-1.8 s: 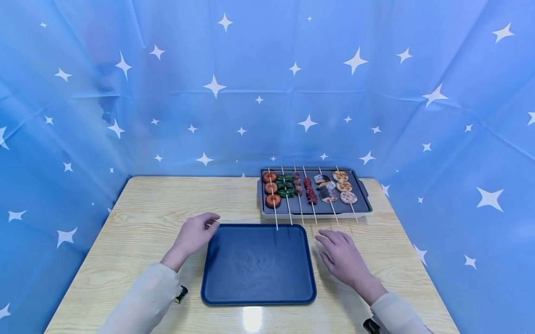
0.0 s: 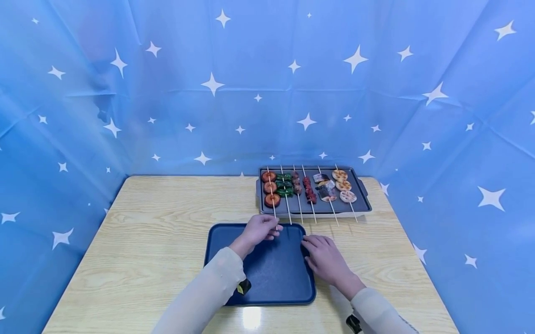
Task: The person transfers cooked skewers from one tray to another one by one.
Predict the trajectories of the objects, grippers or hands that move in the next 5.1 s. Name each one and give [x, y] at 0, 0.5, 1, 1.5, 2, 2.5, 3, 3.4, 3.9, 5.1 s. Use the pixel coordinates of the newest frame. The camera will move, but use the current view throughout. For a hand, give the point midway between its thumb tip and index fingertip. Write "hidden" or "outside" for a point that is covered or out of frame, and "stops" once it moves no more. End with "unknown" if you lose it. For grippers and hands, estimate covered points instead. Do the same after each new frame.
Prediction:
orange-brown mushroom skewer: [270, 187] [270, 188] [270, 188] [271, 182] [264, 177] [249, 179] [225, 186] [215, 199] [212, 219] [218, 247]
left hand: [286, 221] [285, 220] [284, 221] [284, 219] [276, 216] [262, 219] [238, 227] [226, 241] [217, 264] [219, 296]

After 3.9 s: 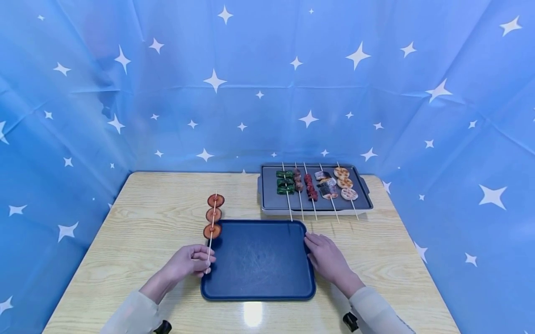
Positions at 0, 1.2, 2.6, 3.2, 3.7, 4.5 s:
orange-brown mushroom skewer: [213, 215] [219, 243] stops
left hand: [218, 259] [220, 291] [233, 231] [266, 221] [281, 221] [298, 217]

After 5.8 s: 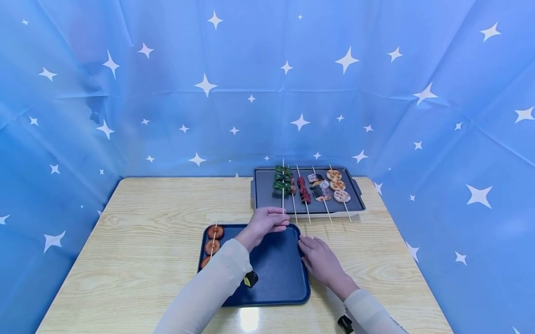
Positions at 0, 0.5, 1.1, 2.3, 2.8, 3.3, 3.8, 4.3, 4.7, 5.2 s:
green pepper skewer: [283, 180] [283, 175] [272, 171] [239, 186] [232, 204] [230, 225] [236, 239] [232, 244] stops
left hand: [292, 213] [291, 213] [284, 211] [248, 232] [236, 251] [233, 274] [238, 290] stops

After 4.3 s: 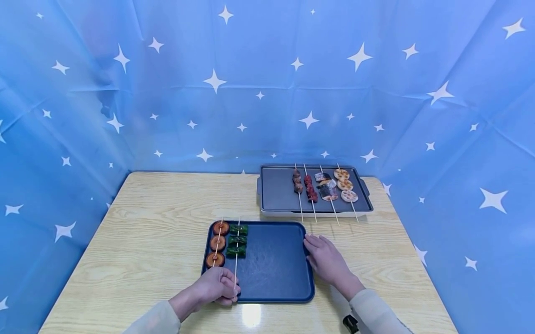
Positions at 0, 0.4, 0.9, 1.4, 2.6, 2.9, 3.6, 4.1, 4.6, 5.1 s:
left hand: [244, 292] [244, 292] [242, 290] [240, 290] [215, 251] [205, 250] [208, 252] [210, 253] stops
right hand: [312, 249] [312, 249] [312, 249] [312, 249] [313, 241] [312, 236] [312, 223] [308, 222] [306, 220] [303, 225]

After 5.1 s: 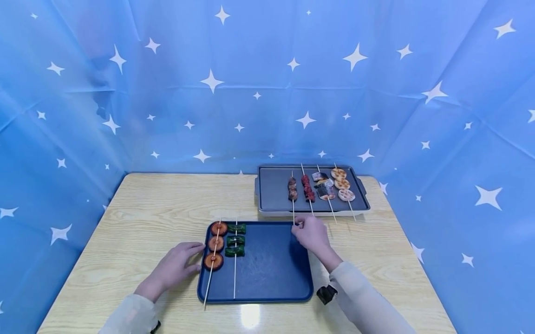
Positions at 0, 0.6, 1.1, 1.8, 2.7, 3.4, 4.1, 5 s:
brown meat skewer: [293, 189] [291, 191] [292, 191] [289, 191] [274, 189] [248, 215] [256, 233] [252, 241]
right hand: [301, 224] [298, 231] [299, 226] [296, 225] [283, 238] [271, 266] [275, 284] [260, 288]

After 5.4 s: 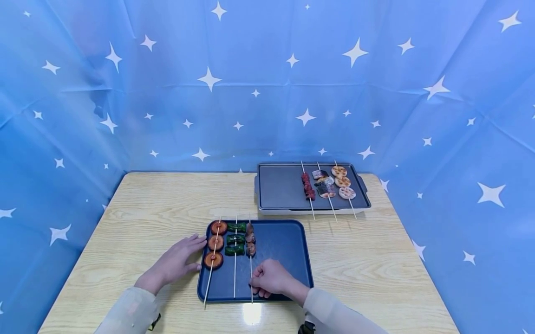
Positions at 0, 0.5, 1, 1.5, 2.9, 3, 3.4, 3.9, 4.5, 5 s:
red meat skewer: [308, 186] [308, 186] [308, 186] [308, 186] [308, 186] [308, 186] [308, 187] [307, 188] [301, 185] [290, 185]
right hand: [257, 287] [256, 287] [273, 265] [310, 235] [318, 215] [318, 215] [318, 216] [317, 215] [314, 215] [305, 218]

